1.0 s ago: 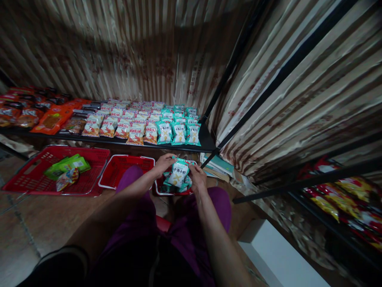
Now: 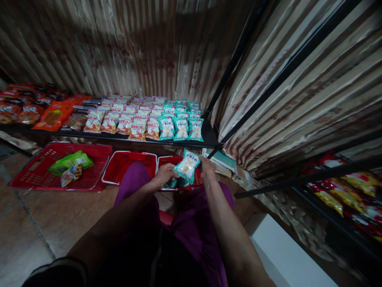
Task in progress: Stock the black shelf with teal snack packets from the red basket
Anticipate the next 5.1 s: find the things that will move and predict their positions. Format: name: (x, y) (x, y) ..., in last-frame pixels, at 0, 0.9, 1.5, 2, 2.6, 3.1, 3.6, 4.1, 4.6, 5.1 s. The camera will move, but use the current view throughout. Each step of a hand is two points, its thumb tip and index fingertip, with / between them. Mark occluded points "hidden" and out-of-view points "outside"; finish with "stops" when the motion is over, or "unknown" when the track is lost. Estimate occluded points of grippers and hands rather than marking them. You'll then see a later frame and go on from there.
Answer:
teal snack packet: (187, 167) (185, 161) (185, 165) (179, 171) (188, 166) (189, 164) (187, 162) (185, 165) (187, 167) (185, 169)
right hand: (199, 153)/(202, 158) (188, 173)/(191, 172) (191, 177)/(192, 174) (187, 181)/(188, 177) (201, 173)/(202, 172) (194, 179)/(188, 175) (189, 184)/(182, 177) (196, 174)/(197, 177) (198, 176)/(201, 179) (197, 177)/(199, 180)

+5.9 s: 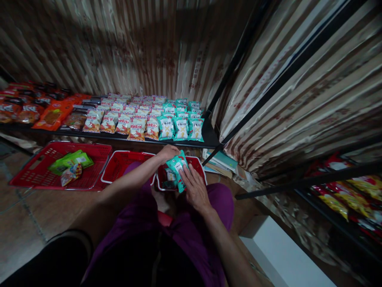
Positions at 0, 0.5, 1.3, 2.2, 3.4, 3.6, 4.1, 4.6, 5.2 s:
teal snack packet: (178, 169) (176, 172) (189, 169) (184, 166) (193, 162) (199, 154) (213, 131) (219, 115) (218, 110)
left hand: (182, 155)/(180, 155) (181, 158)/(178, 158) (183, 162)/(182, 156) (185, 163)/(182, 157) (195, 161)/(190, 156) (200, 153)/(196, 150) unknown
right hand: (190, 186)/(180, 171) (184, 186)/(182, 171) (192, 172)/(192, 167) (191, 175)/(189, 171) (198, 165)/(197, 164) (204, 159)/(204, 158) (217, 135)/(219, 134) (221, 120)/(225, 120) (219, 114)/(223, 113)

